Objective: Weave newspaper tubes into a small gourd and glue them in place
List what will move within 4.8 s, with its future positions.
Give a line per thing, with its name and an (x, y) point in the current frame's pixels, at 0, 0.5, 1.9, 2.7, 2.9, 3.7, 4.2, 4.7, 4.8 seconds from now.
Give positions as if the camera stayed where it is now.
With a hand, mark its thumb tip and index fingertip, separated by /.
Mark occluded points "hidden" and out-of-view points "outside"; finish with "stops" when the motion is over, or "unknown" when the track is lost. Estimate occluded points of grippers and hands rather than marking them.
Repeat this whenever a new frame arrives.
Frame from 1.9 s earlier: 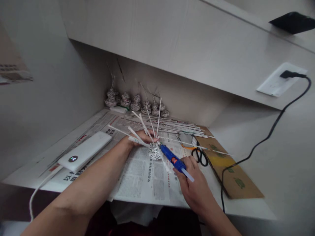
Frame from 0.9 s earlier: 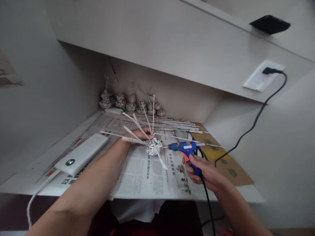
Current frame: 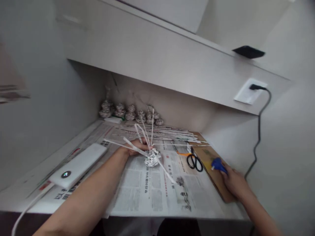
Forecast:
long newspaper tube with red print: hidden hidden hidden (149, 109) (161, 74) (220, 197) (213, 160) (234, 171) (232, 176)
left hand: (153, 149)/(152, 148) (155, 154)/(155, 153) (155, 153)/(155, 154) (156, 154)/(155, 153) (155, 153)/(154, 152) (152, 148)/(152, 148) stops
right hand: (222, 170)/(224, 165) (174, 137)/(173, 138) (159, 124)/(161, 123) (161, 115)/(159, 115) (175, 99)/(173, 95) (199, 146)/(195, 140) (204, 142)/(204, 135) (209, 157)/(204, 154) (208, 164)/(201, 161)

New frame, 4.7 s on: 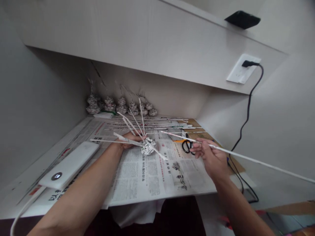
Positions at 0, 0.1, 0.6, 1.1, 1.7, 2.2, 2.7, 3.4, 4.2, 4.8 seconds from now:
long newspaper tube with red print: (226, 151) (224, 156) (214, 167) (213, 167) (201, 167) (198, 172) (199, 171) (199, 171) stops
left hand: (147, 138)/(146, 138) (148, 139)/(146, 137) (148, 140)/(146, 138) (148, 140)/(146, 138) (149, 140)/(148, 139) (151, 140)/(149, 138) (151, 141)/(149, 138) (151, 141)/(149, 138) (151, 141)/(149, 139) (152, 142)/(152, 142)
right hand: (203, 141)/(197, 139) (201, 148)/(194, 146) (194, 162)/(187, 156) (194, 163)/(187, 156) (177, 157)/(173, 150) (172, 157)/(167, 153) (174, 157)/(169, 152) (173, 157)/(168, 152) (173, 156)/(167, 152) (170, 154)/(166, 151)

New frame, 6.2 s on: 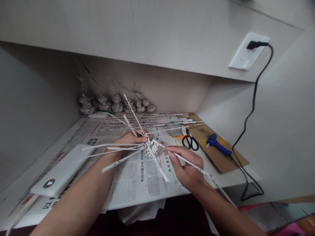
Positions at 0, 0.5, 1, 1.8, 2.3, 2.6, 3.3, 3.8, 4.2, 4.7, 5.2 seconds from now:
long newspaper tube with red print: (203, 172) (196, 174) (202, 177) (201, 167) (201, 157) (205, 160) (208, 166) (198, 166) (197, 168) (194, 155) (192, 147)
right hand: (171, 155)/(167, 149) (164, 155)/(159, 151) (171, 156)/(163, 153) (168, 154)/(163, 151) (165, 150)/(161, 150) (167, 150)/(163, 148) (166, 153)/(163, 150) (161, 150)/(157, 147) (160, 151)/(156, 149) (160, 148)/(157, 146) (158, 145)/(156, 145)

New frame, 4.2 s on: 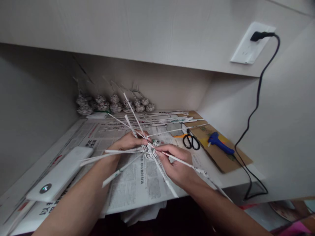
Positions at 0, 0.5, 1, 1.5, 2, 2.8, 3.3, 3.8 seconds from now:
long newspaper tube with red print: (198, 170) (195, 157) (193, 147) (182, 141) (179, 167) (186, 159) (190, 157) (190, 162)
right hand: (159, 153)/(155, 150) (160, 149)/(157, 147) (157, 146)/(155, 146) (162, 145)/(159, 153) (154, 139)/(153, 140) (154, 144)/(159, 146) (154, 144)/(156, 144) (153, 144)/(155, 145)

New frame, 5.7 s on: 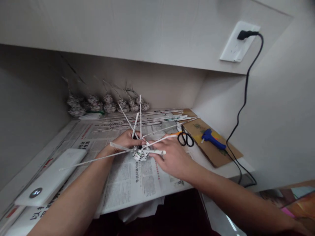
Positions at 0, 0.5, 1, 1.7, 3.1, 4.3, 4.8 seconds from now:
blue hot glue gun: (210, 138) (210, 138) (209, 135) (174, 147) (171, 150) (167, 151) (168, 150)
long newspaper tube with red print: (165, 153) (177, 155) (184, 158) (186, 167) (182, 169) (181, 179) (179, 186)
right hand: (152, 154)/(148, 145) (168, 142)/(162, 142) (215, 140)/(213, 134) (175, 156)/(170, 154) (173, 158)/(172, 163) (168, 159)/(168, 163) (169, 158)/(170, 163)

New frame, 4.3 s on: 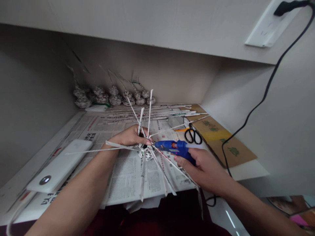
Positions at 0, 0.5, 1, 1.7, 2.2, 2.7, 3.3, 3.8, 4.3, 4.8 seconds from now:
blue hot glue gun: (176, 148) (177, 147) (174, 147) (178, 150) (188, 151) (174, 154) (229, 137) (210, 130) (197, 128) (216, 131)
long newspaper tube with red print: (190, 178) (187, 186) (190, 180) (178, 192) (193, 170) (186, 168) (192, 165) (193, 169) (192, 167) (191, 166)
right hand: (177, 157)/(176, 161) (178, 156)/(178, 161) (175, 155)/(179, 161) (179, 158)/(185, 165) (191, 161)/(188, 161) (179, 160)/(176, 158) (233, 142)/(231, 134) (213, 135)/(216, 128) (202, 135)/(205, 130) (223, 136)/(224, 134)

